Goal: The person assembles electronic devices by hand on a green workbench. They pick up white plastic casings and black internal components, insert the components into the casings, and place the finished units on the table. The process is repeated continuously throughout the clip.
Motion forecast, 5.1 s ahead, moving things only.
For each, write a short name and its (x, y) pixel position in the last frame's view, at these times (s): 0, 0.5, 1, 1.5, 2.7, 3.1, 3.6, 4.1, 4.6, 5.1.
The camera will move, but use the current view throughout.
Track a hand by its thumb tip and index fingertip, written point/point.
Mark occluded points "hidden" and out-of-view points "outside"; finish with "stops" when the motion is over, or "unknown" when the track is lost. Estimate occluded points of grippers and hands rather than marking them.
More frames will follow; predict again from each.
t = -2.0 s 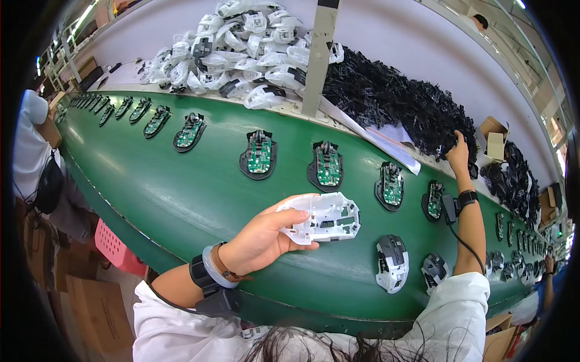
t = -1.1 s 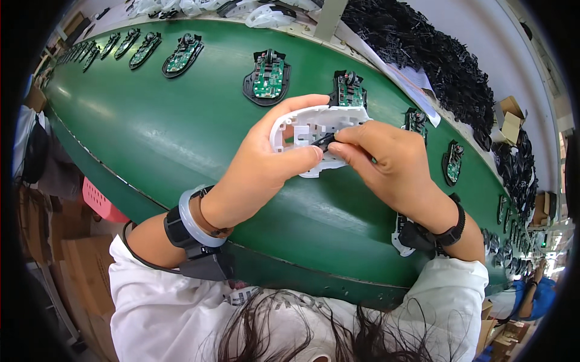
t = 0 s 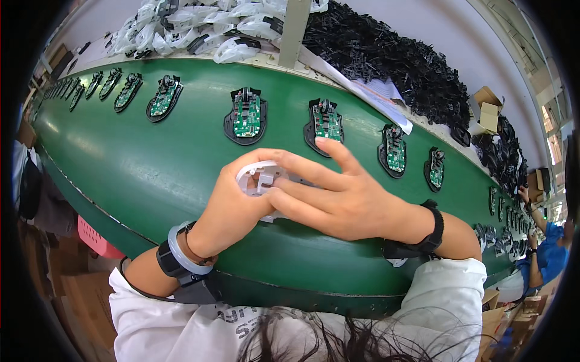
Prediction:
white mouse casing: (265, 184) (274, 198) (267, 172) (272, 161) (270, 189) (255, 195) (251, 195) (257, 184) (344, 234) (347, 257)
black side button piece: hidden hidden (358, 80) (327, 126) (336, 192) (269, 204) (265, 195) (264, 191) hidden hidden
left hand: (285, 194)/(292, 160) (282, 200)/(289, 168) (272, 196)/(279, 144) (264, 188)/(260, 135) (275, 190)/(263, 163) (274, 198)/(264, 169) (268, 202)/(256, 167) (263, 205)/(251, 137) (278, 229)/(288, 188) (332, 57)/(333, 37)
right hand: (293, 203)/(280, 195) (305, 227)/(296, 211) (359, 85)/(361, 73) (345, 132)/(333, 117) (333, 201)/(342, 175) (281, 209)/(282, 197) (269, 201)/(279, 163) (270, 211)/(276, 158) (340, 258)/(366, 211) (376, 246)/(389, 221)

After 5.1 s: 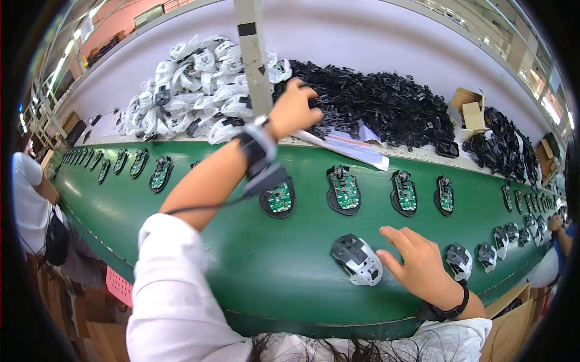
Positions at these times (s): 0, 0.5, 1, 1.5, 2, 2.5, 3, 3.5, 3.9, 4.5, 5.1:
white mouse casing: (279, 71) (270, 70) (338, 211) (263, 244) (257, 250) (262, 245) (252, 249) (246, 242) (257, 247) (251, 245) (249, 249)
black plastic button insert: hidden hidden hidden hidden hidden hidden (273, 244) (265, 238) (270, 243) (262, 241) (256, 247)
left hand: (316, 116)/(312, 99) (301, 77)/(292, 73) (306, 282)/(322, 231) (271, 257)/(277, 236) (264, 273)/(272, 235) (273, 279)/(270, 224) (238, 227)/(279, 231) (257, 250)/(268, 231) (265, 252)/(273, 235) (256, 249)/(263, 223) (248, 250)/(259, 224)
right hand: (382, 257)/(388, 233) (403, 252)/(406, 240) (341, 203)/(330, 179) (383, 151)/(384, 146) (396, 160)/(399, 157) (385, 163)/(393, 161) (294, 248)/(293, 235) (285, 244)/(281, 234) (293, 252)/(281, 223) (271, 249)/(273, 216) (303, 209)/(298, 188)

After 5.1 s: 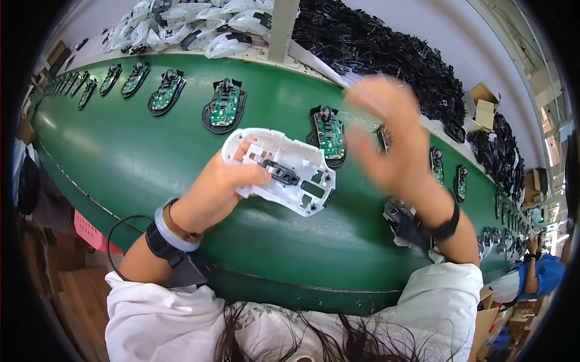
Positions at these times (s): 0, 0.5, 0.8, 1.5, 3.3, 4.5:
white mouse casing: (281, 172) (295, 166) (293, 158) (308, 167) (385, 222) (385, 222)
white mouse casing: hidden hidden hidden hidden (238, 52) (275, 172)
black side button piece: hidden (378, 75) (382, 113) (316, 180) hidden hidden
left hand: (270, 173)/(287, 143) (285, 148)/(308, 140) (301, 176)/(298, 136) (301, 182)/(305, 142) (245, 62)/(241, 40) (258, 166)/(281, 139)
right hand: (351, 134)/(352, 107) (378, 83)/(378, 72) (382, 118)/(376, 108) (318, 186)/(332, 156) (413, 233)/(426, 206) (404, 122)/(408, 109)

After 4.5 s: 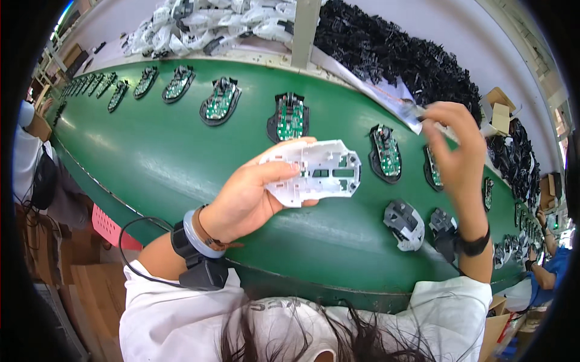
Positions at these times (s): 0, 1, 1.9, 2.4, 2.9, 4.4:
white mouse casing: (311, 172) (284, 171) (271, 157) (282, 169) (272, 179) (366, 232)
black plastic button insert: (420, 116) (306, 169) hidden hidden hidden hidden
black side button piece: hidden hidden (383, 74) (301, 190) (303, 186) hidden
left hand: (297, 166)/(314, 142) (299, 179)/(310, 141) (292, 169)/(317, 149) (309, 202)/(311, 138) (311, 208)/(310, 143) (281, 50)/(293, 32)
right hand: (426, 128)/(430, 116) (338, 203)/(330, 181) (383, 79)/(385, 75) (327, 190)/(316, 175) (322, 185)/(311, 174) (392, 233)/(403, 202)

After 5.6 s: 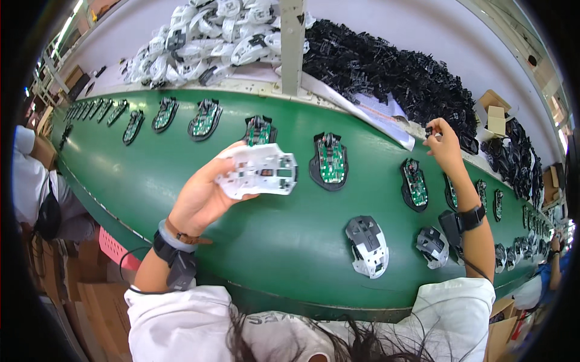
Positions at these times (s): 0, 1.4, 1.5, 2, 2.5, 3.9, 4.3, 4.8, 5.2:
white mouse casing: (256, 171) (259, 207) (264, 211) (274, 205) (266, 190) (237, 195) (229, 203) (219, 208) (233, 194)
black plastic button insert: (430, 132) (272, 212) (275, 217) (277, 207) (274, 197) (251, 183) (247, 190) (236, 193) hidden
black side button piece: hidden hidden hidden hidden (358, 96) (286, 183) (270, 201) (258, 207) (251, 190)
left hand: (230, 159)/(245, 144) (286, 219)/(295, 198) (288, 224)/(298, 204) (270, 212)/(279, 181) (254, 180)/(282, 172) (262, 198)/(253, 153) (263, 218)/(251, 167) (253, 231)/(241, 165) (255, 205)/(229, 149)
right hand: (430, 138)/(428, 130) (285, 233)/(275, 221) (286, 238)/(276, 227) (343, 97)/(337, 89) (357, 99)/(356, 94) (291, 189)/(290, 191) (264, 204)/(279, 193) (253, 207)/(253, 199) (259, 203)/(262, 172)

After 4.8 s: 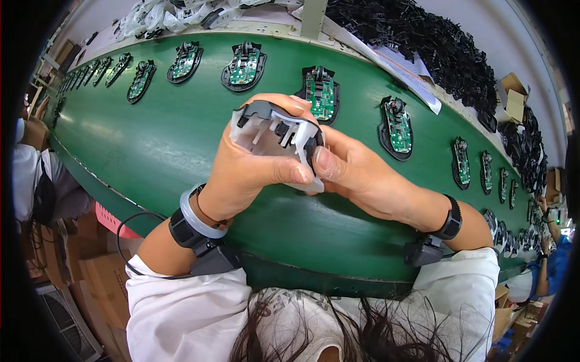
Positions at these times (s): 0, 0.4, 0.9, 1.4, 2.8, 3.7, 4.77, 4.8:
white mouse casing: (277, 145) (295, 127) (329, 207) (385, 258) stops
white mouse casing: hidden hidden hidden outside (319, 142) (274, 155) (284, 144) (282, 140)
black side button piece: (314, 152) (300, 131) (314, 217) hidden hidden hidden hidden hidden
black plastic button insert: hidden hidden hidden (460, 100) (324, 142) hidden hidden hidden
left hand: (312, 182)/(293, 97) (309, 150)/(271, 81) (317, 227)/(341, 148) (320, 181)/(352, 153) (326, 161)/(331, 117) (293, 172)/(306, 141) (303, 182)/(301, 107) (301, 180)/(299, 103)
right hand: (315, 149)/(296, 145) (316, 146)/(310, 113) (356, 214)/(365, 157) (460, 108)/(462, 95) (347, 151)/(354, 137) (301, 193)/(290, 175) (420, 111)/(421, 103) (422, 110)/(422, 102)

